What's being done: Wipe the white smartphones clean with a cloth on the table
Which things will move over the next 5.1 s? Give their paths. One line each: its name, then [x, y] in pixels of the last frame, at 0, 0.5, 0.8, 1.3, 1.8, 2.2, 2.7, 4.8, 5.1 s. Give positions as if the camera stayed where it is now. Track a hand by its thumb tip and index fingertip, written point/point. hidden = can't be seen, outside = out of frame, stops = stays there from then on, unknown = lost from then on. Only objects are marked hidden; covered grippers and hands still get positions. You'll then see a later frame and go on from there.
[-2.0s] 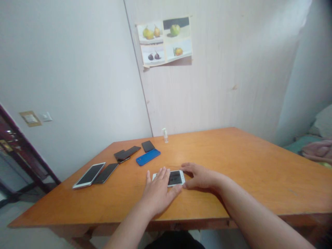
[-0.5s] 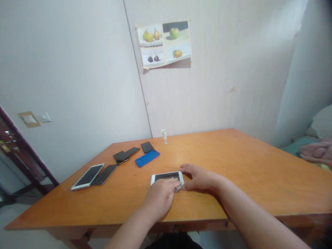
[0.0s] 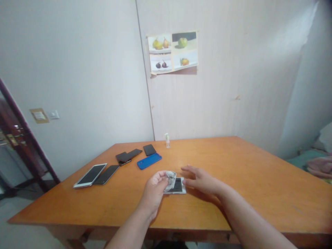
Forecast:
white smartphone: [175, 186] [172, 184] [169, 186] [172, 166] [165, 163] stops
small gray cleaning cloth: [170, 180] [185, 175] [194, 165] [197, 165] [187, 167] [168, 154] [165, 157] [171, 160] [169, 161]
left hand: [173, 178]/[173, 174] [178, 185]/[174, 173] [166, 196]/[167, 178] [173, 174]/[170, 164] [172, 161]/[172, 159] [165, 152]/[167, 157] [159, 150]/[160, 155] [174, 160]/[175, 160] [171, 158]/[170, 160]
right hand: [184, 184]/[181, 171] [188, 170]/[188, 171] [196, 162]/[198, 162] [198, 161]/[199, 162] [188, 163]/[190, 163] [174, 153]/[177, 155] [178, 158]/[180, 155] [173, 157]/[175, 158] [171, 159]/[174, 162]

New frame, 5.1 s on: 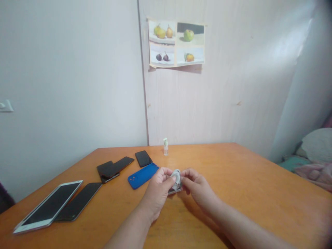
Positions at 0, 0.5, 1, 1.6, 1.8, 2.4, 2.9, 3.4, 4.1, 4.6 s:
small gray cleaning cloth: [176, 179] [177, 176] [179, 179] [178, 180] [181, 179] [178, 181] [179, 180] [178, 180] [181, 176] [185, 178]
left hand: [180, 176]/[176, 177] [176, 178]/[174, 176] [177, 181]/[176, 184] [178, 180]/[176, 183] [179, 182]/[182, 183] [178, 179]/[176, 179] [177, 179]/[176, 178] [181, 182]/[177, 177] [172, 180]/[171, 174] [168, 198]/[168, 180]
right hand: [179, 177]/[182, 180] [176, 179]/[177, 183] [182, 181]/[180, 184] [179, 174]/[182, 178] [181, 173]/[183, 178] [179, 176]/[180, 178] [179, 174]/[180, 177] [178, 175]/[179, 179] [181, 175]/[181, 177] [188, 177]/[185, 179]

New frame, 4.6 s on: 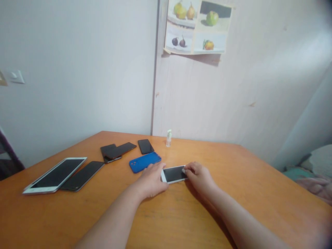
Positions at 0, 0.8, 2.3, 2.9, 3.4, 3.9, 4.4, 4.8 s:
small gray cleaning cloth: [184, 170] [178, 176] [190, 164] [177, 169] [172, 170] [175, 169] [175, 174] [180, 173]
left hand: [166, 186]/[168, 170] [174, 188]/[171, 171] stops
right hand: [187, 170]/[184, 172] [182, 176]/[179, 179] [189, 164]/[189, 167] [180, 169]/[179, 170] [175, 172]/[172, 172] [176, 171]/[174, 170] [178, 175]/[176, 177] [181, 175]/[181, 177]

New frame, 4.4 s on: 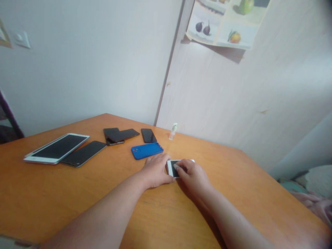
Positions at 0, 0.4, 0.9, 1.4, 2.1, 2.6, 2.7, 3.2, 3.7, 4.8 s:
small gray cleaning cloth: [176, 167] [181, 166] [179, 172] [184, 174] [190, 173] [193, 165] [191, 166] [184, 167] [195, 161] [188, 160]
right hand: [178, 168]/[176, 170] [182, 169]/[181, 170] [181, 173]/[181, 175] [188, 175]/[188, 176] [193, 174]/[194, 175] [193, 167]/[193, 170] [191, 167]/[191, 170] [186, 167]/[186, 169] [194, 161]/[194, 164] [187, 162]/[187, 163]

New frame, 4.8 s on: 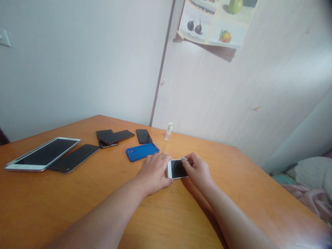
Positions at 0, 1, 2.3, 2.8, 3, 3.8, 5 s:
small gray cleaning cloth: [184, 160] [177, 170] [183, 174] [186, 169] [183, 170] [174, 173] [179, 166]
right hand: [183, 161]/[183, 163] [180, 171]/[177, 171] [189, 174]/[186, 177] [188, 171]/[185, 172] [181, 174]/[177, 176] [180, 175]/[174, 175] [181, 167]/[179, 168]

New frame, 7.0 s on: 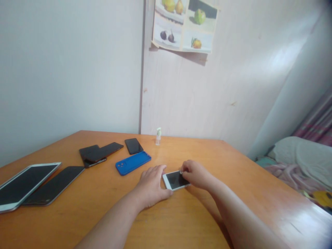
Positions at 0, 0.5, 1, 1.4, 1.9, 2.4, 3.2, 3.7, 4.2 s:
white smartphone: [177, 180] [177, 180] [179, 178] [179, 179] [176, 180] [171, 183] [168, 179] [166, 182] [178, 179]
small gray cleaning cloth: [182, 172] [180, 171] [187, 168] [187, 168] [178, 172] [167, 175] [169, 185] [166, 179] [182, 171]
right hand: [187, 173]/[184, 173] [184, 172]/[181, 172] [189, 168]/[188, 170] [189, 168]/[188, 170] [181, 172]/[180, 174] [170, 174]/[168, 176] [174, 186]/[171, 190] [171, 181]/[171, 184] [184, 173]/[185, 175]

